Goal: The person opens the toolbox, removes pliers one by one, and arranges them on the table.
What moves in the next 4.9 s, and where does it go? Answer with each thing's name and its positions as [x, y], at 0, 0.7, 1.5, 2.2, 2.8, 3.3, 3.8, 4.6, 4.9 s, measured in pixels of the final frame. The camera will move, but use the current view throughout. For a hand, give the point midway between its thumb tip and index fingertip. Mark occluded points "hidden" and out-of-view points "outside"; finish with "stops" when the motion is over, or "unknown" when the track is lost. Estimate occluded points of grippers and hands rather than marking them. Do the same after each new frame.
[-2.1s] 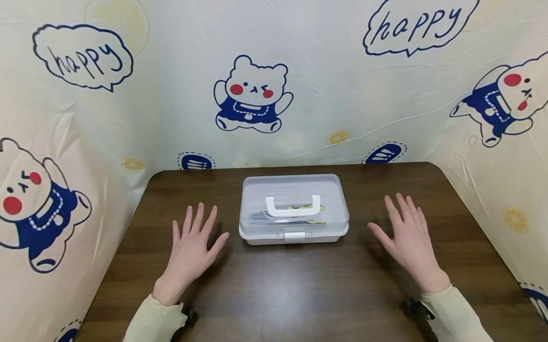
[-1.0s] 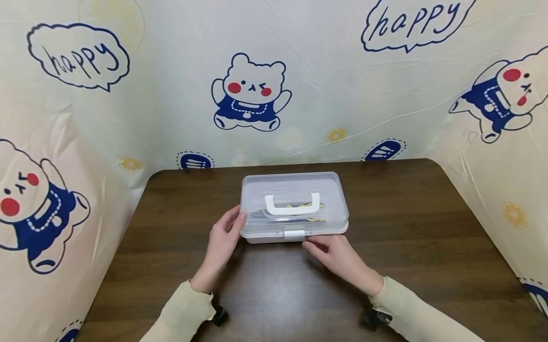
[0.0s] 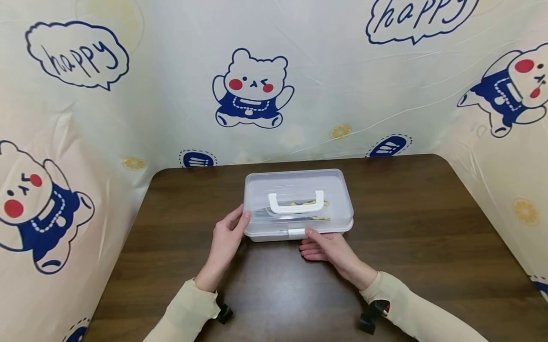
left hand: [239, 209] [239, 209] [239, 209] [239, 210] [238, 210] [239, 215] [241, 222] stops
right hand: [296, 237] [297, 240] [299, 242] [300, 254] [304, 249] [339, 240] [341, 219] [341, 217] [343, 214]

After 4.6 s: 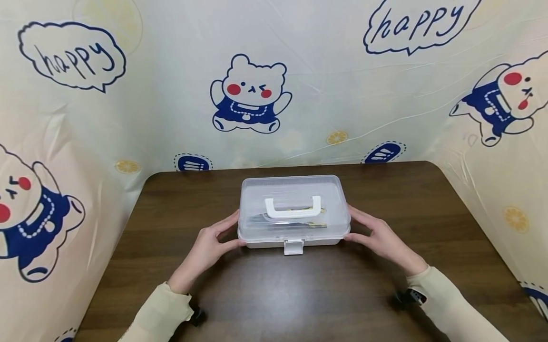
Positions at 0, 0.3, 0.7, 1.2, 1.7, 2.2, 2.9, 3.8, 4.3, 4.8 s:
left hand: [235, 227] [234, 224] [231, 215] [229, 203] [228, 188] [226, 175] [234, 185] [236, 190] [236, 191] [234, 194]
right hand: [337, 223] [339, 219] [341, 212] [344, 200] [344, 184] [346, 176] [335, 182] [328, 184] stops

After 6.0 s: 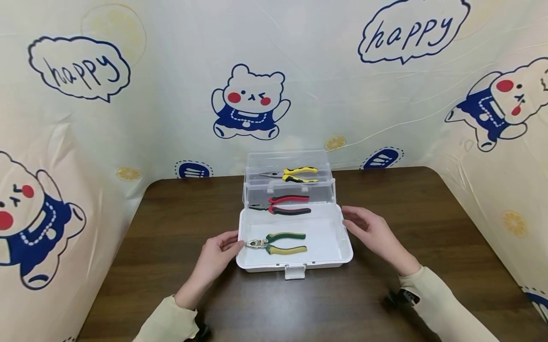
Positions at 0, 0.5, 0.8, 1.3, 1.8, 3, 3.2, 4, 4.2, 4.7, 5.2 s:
yellow and black needle-nose pliers: [290, 175] [290, 175] [290, 175] [290, 175] [290, 175] [293, 175] [294, 173] [296, 165] [298, 165] [330, 171] [370, 190]
right hand: [335, 217] [331, 205] [324, 195] [312, 180] [296, 172] [284, 178] [286, 176] [288, 167] [291, 168] [324, 175] [365, 194]

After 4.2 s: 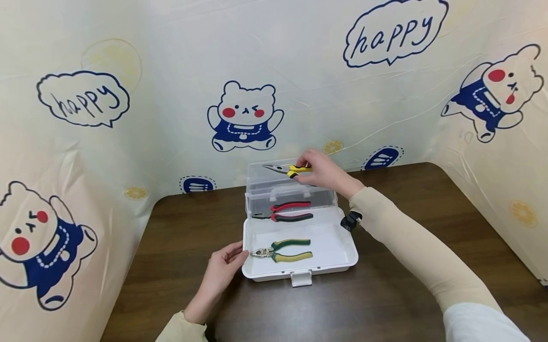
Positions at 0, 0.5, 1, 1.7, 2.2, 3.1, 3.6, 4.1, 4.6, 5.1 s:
yellow and black needle-nose pliers: [295, 171] [326, 174] [368, 191] [413, 204] [420, 208] stops
right hand: [289, 174] [321, 179] [364, 195] [407, 207] [416, 211] [416, 212] [415, 206] [390, 196] [362, 192] [328, 196]

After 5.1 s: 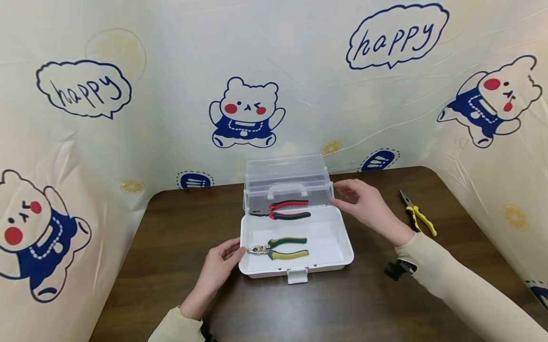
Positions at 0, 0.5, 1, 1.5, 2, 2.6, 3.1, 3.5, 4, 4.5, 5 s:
red and black pliers: [279, 210] [279, 210] [279, 210] [279, 210] [280, 210] [283, 208] [298, 205] [319, 205] [349, 207] [369, 208] [383, 207]
right hand: [327, 195] [300, 201] [287, 205] [279, 209] [277, 212] [281, 209] [297, 206] [320, 207] [349, 210] [366, 212] [381, 213]

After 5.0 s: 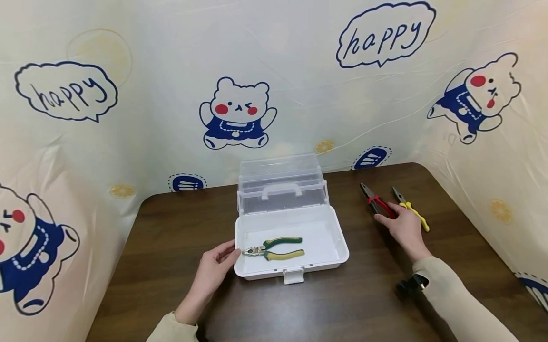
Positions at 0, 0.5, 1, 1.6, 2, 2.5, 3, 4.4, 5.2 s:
right hand: [374, 210] [373, 209] [375, 213] [375, 214] [377, 214] [370, 208] [353, 209] [298, 233] [286, 248]

